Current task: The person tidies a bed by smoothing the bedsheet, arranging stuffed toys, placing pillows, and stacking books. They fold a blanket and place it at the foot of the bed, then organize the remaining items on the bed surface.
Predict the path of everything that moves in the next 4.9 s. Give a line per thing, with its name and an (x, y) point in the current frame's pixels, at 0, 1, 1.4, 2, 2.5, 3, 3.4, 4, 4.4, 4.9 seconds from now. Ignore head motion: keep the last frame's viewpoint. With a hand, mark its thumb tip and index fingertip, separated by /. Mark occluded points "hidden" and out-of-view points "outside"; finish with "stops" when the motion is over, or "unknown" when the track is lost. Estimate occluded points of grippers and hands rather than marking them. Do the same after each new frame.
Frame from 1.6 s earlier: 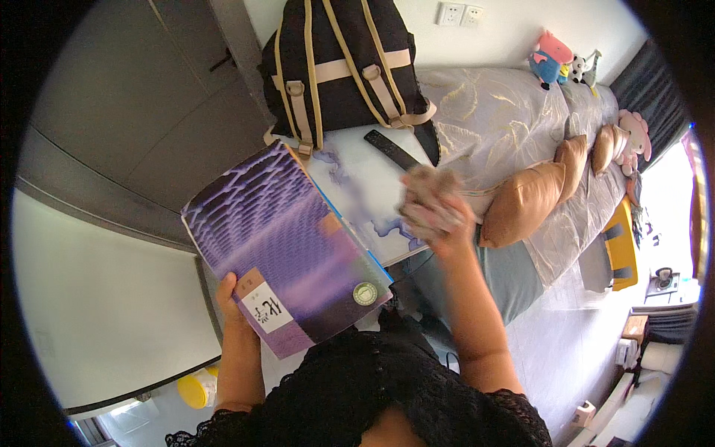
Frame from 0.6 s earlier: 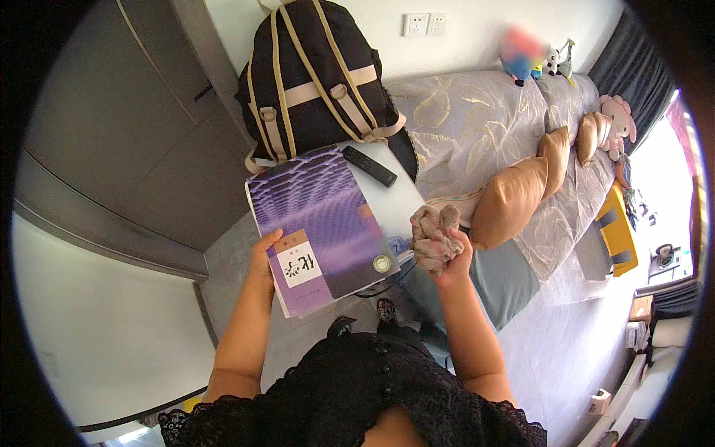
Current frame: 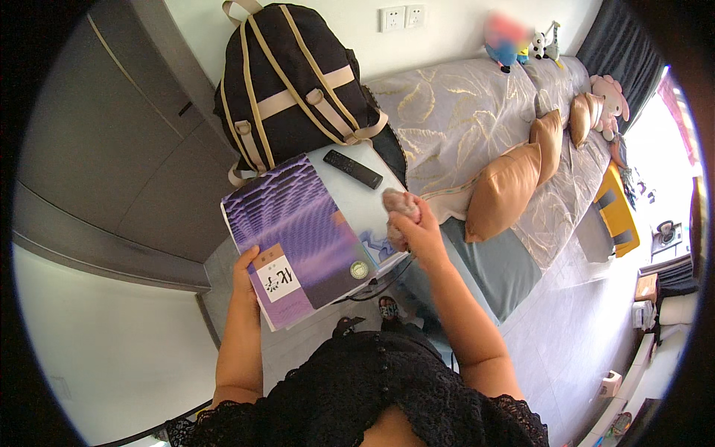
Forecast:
stack of books with purple cover: (297, 240) (311, 235) (314, 224) (308, 211) (308, 211) (308, 211) (308, 211) (308, 211) hidden hidden
crumpled brownish rag: (400, 215) (395, 201) (395, 201) (395, 201) (395, 201) (395, 201) (395, 201) hidden hidden hidden
left hand: (255, 248)/(268, 245) (268, 242)/(278, 240) (267, 222)/(282, 222) (368, 274)/(335, 243) (503, 378)/(510, 362) (562, 326)/(564, 316) (592, 277)/(591, 269) (569, 238)/(561, 235) (567, 196)/(559, 193) (576, 214)/(571, 213)
right hand: (392, 216)/(401, 194) (399, 161)/(402, 158) (434, 278)/(444, 271) (461, 386)/(475, 354) (533, 402)/(543, 383) (581, 358)/(587, 347) (602, 314)/(604, 308) (608, 226)/(604, 220) (597, 194)/(593, 190) (590, 196)/(587, 191)

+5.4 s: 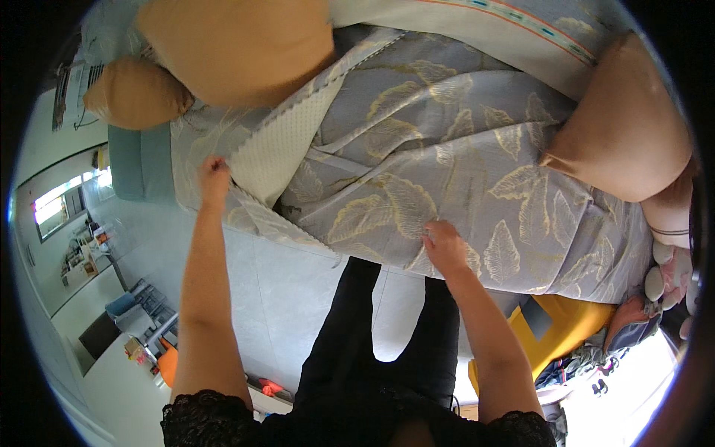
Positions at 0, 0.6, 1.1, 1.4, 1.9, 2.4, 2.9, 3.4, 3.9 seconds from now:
grey leaf-patterned seat cover with striped edge: (251, 168) (257, 143) (257, 143) (257, 143) (252, 127) (244, 150) (250, 172) (246, 116) (249, 98)
grey leaf-patterned seat cover: (447, 173) (385, 185) (403, 157) (410, 157) (399, 147) (394, 161) (395, 156) (394, 143) (388, 151)
left hand: (220, 165)/(224, 163) (339, 203)/(340, 179) (336, 187)/(319, 163) (364, 142)/(361, 122) (301, 55)/(298, 59) (285, 93)/(276, 95) (299, 94)/(287, 98) (260, 38)/(278, 58) (226, 59)/(239, 65)
right hand: (425, 238)/(428, 226) (379, 133)/(387, 108) (415, 54)/(421, 32) (389, 96)/(397, 67) (387, 123)/(395, 99) (382, 94)/(399, 75) (397, 60)/(407, 50) (373, 53)/(374, 41) (361, 25)/(359, 11)

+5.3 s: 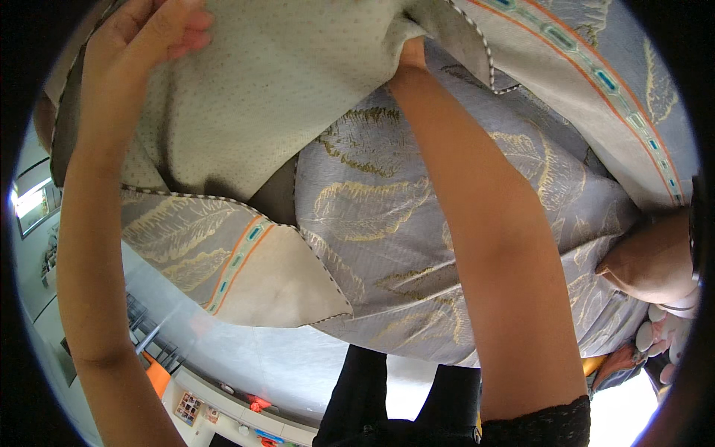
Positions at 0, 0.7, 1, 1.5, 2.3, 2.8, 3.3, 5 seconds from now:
grey leaf-patterned seat cover with striped edge: (212, 151) (242, 152) (218, 174) stops
grey leaf-patterned seat cover: (413, 229) (445, 226) (458, 222) (456, 231) (455, 239) (441, 229) (453, 220) (430, 168)
left hand: (174, 4)/(183, 5) (237, 66)/(220, 50) (474, 172)/(460, 157) (533, 58)/(523, 49) (445, 120)/(445, 105) (288, 297)/(263, 276) (326, 294)/(317, 256) (297, 231)/(297, 226)
right hand: (346, 28)/(353, 2) (471, 104)/(496, 80) (579, 165)/(586, 155) (568, 82)/(558, 74) (615, 202)/(608, 184) (464, 302)/(477, 274) (427, 330)/(444, 313) (307, 369)/(309, 364)

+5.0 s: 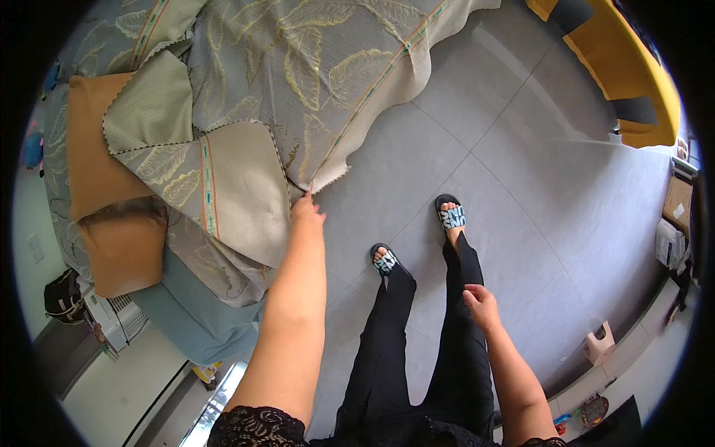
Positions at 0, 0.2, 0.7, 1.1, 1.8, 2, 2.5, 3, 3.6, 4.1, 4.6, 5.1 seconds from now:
grey leaf-patterned seat cover with striped edge: (190, 179) (190, 179) (190, 179) (229, 190) (264, 173) (264, 173) (281, 193) (306, 132) (301, 139) (277, 163) (263, 191) (263, 191)
grey leaf-patterned seat cover: (313, 73) (313, 71) outside stops
left hand: (308, 192)/(310, 192) (312, 196)/(315, 200) (309, 149)/(279, 148) (406, 176)/(408, 177) (313, 174)/(308, 172) (305, 194)/(305, 199) (231, 88)/(235, 97) (236, 54)/(217, 63) (216, 49)/(203, 58) (316, 171)/(291, 167) (390, 305)/(366, 307) (446, 360)/(427, 358)
right hand: (465, 294)/(466, 290) (461, 287)/(460, 282) (491, 285)/(489, 281) (502, 271)/(499, 269) (502, 170)/(500, 175) (408, 90)/(411, 96) (236, 43)/(251, 41) (233, 19)/(236, 14) (222, 56)/(214, 40) (329, 64)/(309, 46) (412, 86)/(424, 75) (507, 175)/(507, 150)

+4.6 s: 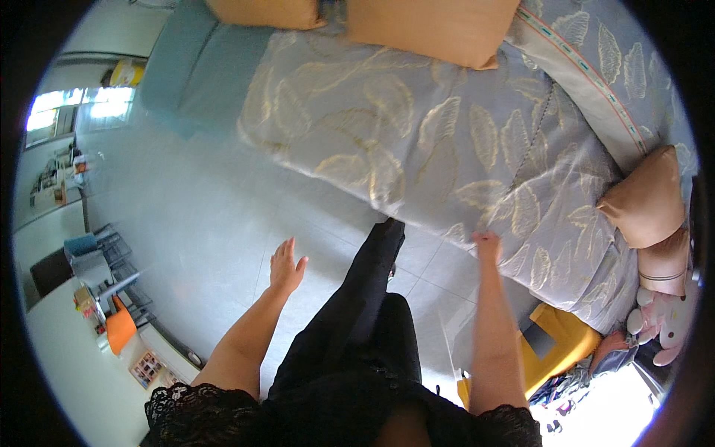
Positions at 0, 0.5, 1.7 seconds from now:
left hand: (305, 260)/(292, 238) (268, 314)/(259, 297) (254, 264)/(254, 258)
right hand: (476, 232)/(484, 238) (424, 304)/(440, 299) (435, 332)/(436, 327)

